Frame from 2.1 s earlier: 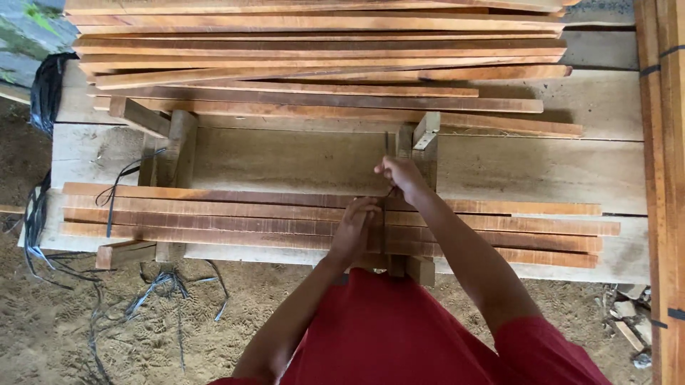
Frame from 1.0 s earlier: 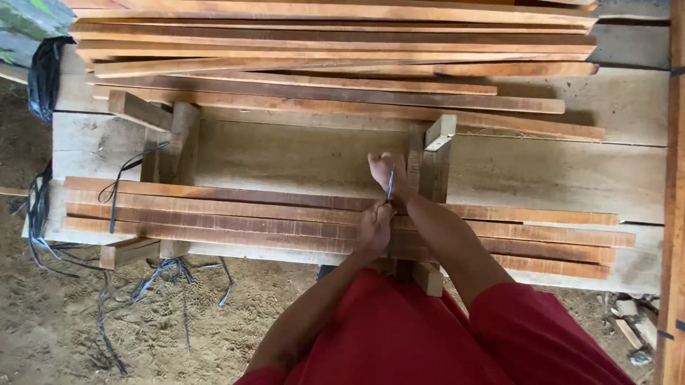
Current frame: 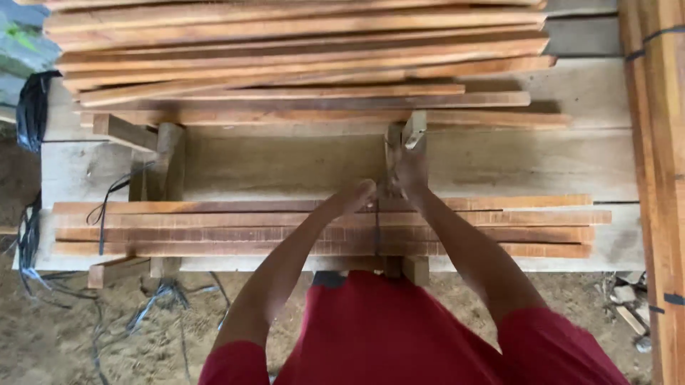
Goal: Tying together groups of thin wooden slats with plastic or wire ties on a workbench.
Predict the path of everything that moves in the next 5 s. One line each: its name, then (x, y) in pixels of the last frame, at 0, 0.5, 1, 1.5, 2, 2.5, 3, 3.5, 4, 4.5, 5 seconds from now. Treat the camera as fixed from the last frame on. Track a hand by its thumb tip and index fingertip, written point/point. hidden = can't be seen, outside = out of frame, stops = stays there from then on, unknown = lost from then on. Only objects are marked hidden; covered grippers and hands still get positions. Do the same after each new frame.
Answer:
left hand: (370, 186)/(370, 197) (369, 177)/(370, 172) (366, 183)/(369, 186) (378, 178)/(378, 178) (379, 187)/(382, 188) (384, 193)/(380, 186) (383, 190)/(380, 188) (379, 188)/(378, 189) (380, 192)/(372, 184) (374, 190)/(362, 186) (377, 190)/(374, 185)
right hand: (403, 139)/(401, 162) (381, 211)/(391, 213) (379, 210)/(380, 196) (378, 209)/(378, 195) (393, 197)/(394, 208) (372, 155)/(370, 171) (382, 199)/(386, 185) (382, 198)/(378, 184) (381, 188)/(383, 189) (384, 183)/(385, 189) (387, 184)/(388, 189)

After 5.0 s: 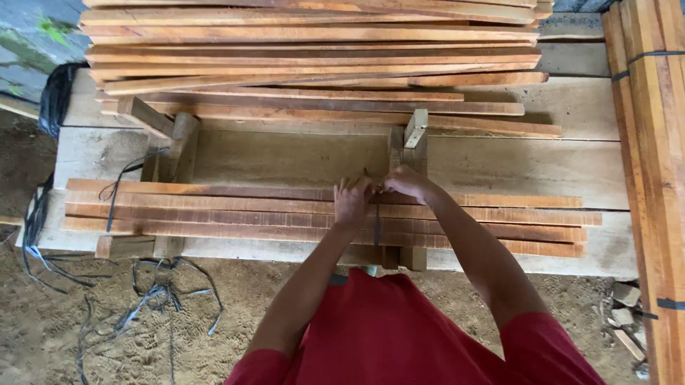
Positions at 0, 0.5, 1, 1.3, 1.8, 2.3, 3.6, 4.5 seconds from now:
tied bundle of wooden slats: (326, 215) (326, 215) (326, 215) (326, 215) (319, 214) (306, 214) (312, 179) (309, 147)
black plastic tie: (378, 206) (376, 206) (376, 207) (377, 206) (377, 206) (372, 224) (398, 177) (389, 148)
left hand: (374, 191)/(371, 186) (379, 192)/(374, 190) (375, 190)/(370, 189) (374, 198)/(371, 200) (374, 204)/(371, 208) (280, 210)/(278, 189) (222, 186)/(226, 161) (218, 156)/(214, 130)
right hand: (383, 186)/(384, 191) (381, 184)/(381, 189) (381, 190)/(383, 187) (387, 180)/(386, 180) (382, 178)/(383, 173) (342, 183)/(348, 174) (343, 195)/(349, 164) (335, 165)/(345, 145)

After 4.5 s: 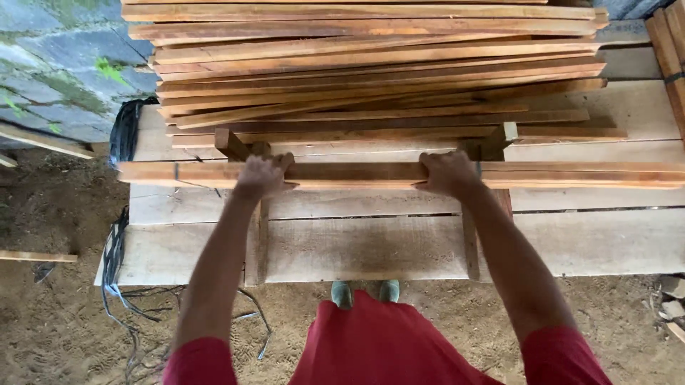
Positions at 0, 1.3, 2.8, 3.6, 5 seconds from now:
tied bundle of wooden slats: (407, 174) (405, 221) (403, 194) (397, 196) (407, 202)
black plastic tie: (478, 169) (477, 218) (456, 187) (452, 187) (492, 197)
left hand: (295, 186)/(288, 160) (320, 230)/(318, 208) (311, 225)/(322, 187) (308, 201)/(323, 185) (306, 216)/(304, 195)
right hand: (419, 188)/(428, 168) (423, 230)/(424, 211) (422, 215)/(414, 179) (420, 213)/(403, 183) (425, 211)/(429, 192)

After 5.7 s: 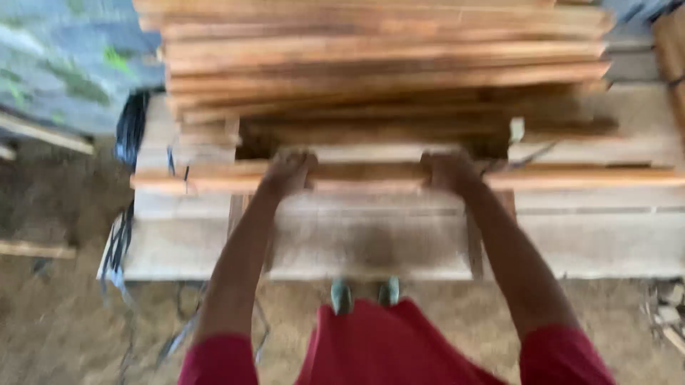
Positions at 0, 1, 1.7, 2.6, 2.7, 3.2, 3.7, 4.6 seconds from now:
tied bundle of wooden slats: (407, 176) (409, 218) (402, 185) (401, 179) (398, 176) (401, 176) (406, 177) (449, 154)
black plastic tie: (490, 169) (498, 212) (457, 158) (456, 164) (456, 158) (457, 154) (464, 179) (574, 183)
left hand: (312, 156)/(314, 166) (311, 232)/(311, 206) (307, 188)/(309, 167) (303, 202)/(323, 167) (303, 201)/(323, 164) (343, 205)/(343, 184) (340, 190)/(344, 199) (373, 164)/(363, 152)
right hand: (422, 180)/(429, 166) (431, 228)/(429, 203) (409, 203)/(422, 161) (418, 199)/(413, 167) (422, 200)/(415, 166) (413, 185)/(419, 165) (401, 158)/(423, 161) (501, 145)/(527, 131)

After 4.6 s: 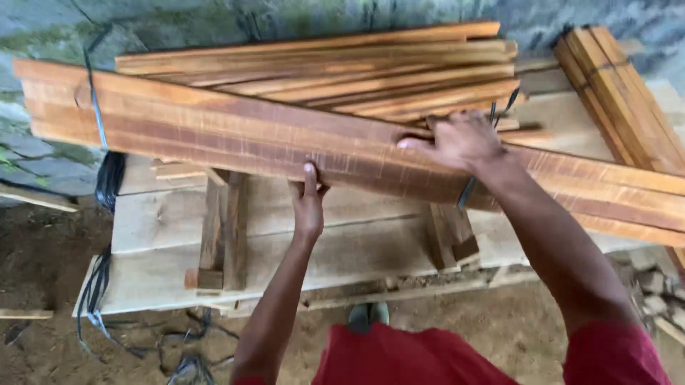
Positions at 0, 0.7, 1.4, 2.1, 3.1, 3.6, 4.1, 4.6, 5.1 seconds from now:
tied bundle of wooden slats: (375, 158) (556, 210) outside outside outside outside outside outside outside
black plastic tie: (476, 171) (662, 292) outside outside outside outside outside outside outside
left hand: (310, 171)/(305, 164) (480, 178)/(455, 162) (654, 209)/(606, 210) outside/(644, 182) outside/(670, 178) outside/(680, 174) outside outside (661, 213)/(669, 196)
right hand: (410, 145)/(436, 134) (605, 210)/(625, 232) outside outside outside outside outside outside outside

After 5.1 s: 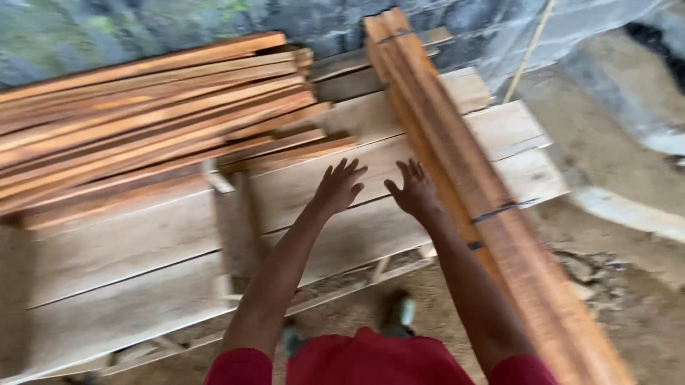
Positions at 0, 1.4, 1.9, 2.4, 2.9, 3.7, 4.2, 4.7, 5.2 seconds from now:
bunch of loose wooden slats: (107, 86) (107, 86) (107, 86) (107, 86) (161, 157) (174, 186) (173, 188) (178, 188) (179, 188)
left hand: (361, 186)/(367, 168) (110, 243)/(105, 221) (17, 211)/(12, 191) (32, 154)/(21, 137) (26, 145)/outside (50, 189)/(30, 173) (10, 169)/outside (40, 212)/(24, 190) (33, 196)/(7, 175)
right hand: (386, 184)/(397, 164) (148, 200)/(149, 170) (137, 174)/(138, 148) (142, 117)/(137, 96) (122, 109)/(121, 86) (107, 147)/(122, 121) (119, 122)/(115, 100) (135, 151)/(134, 126) (137, 163)/(151, 144)

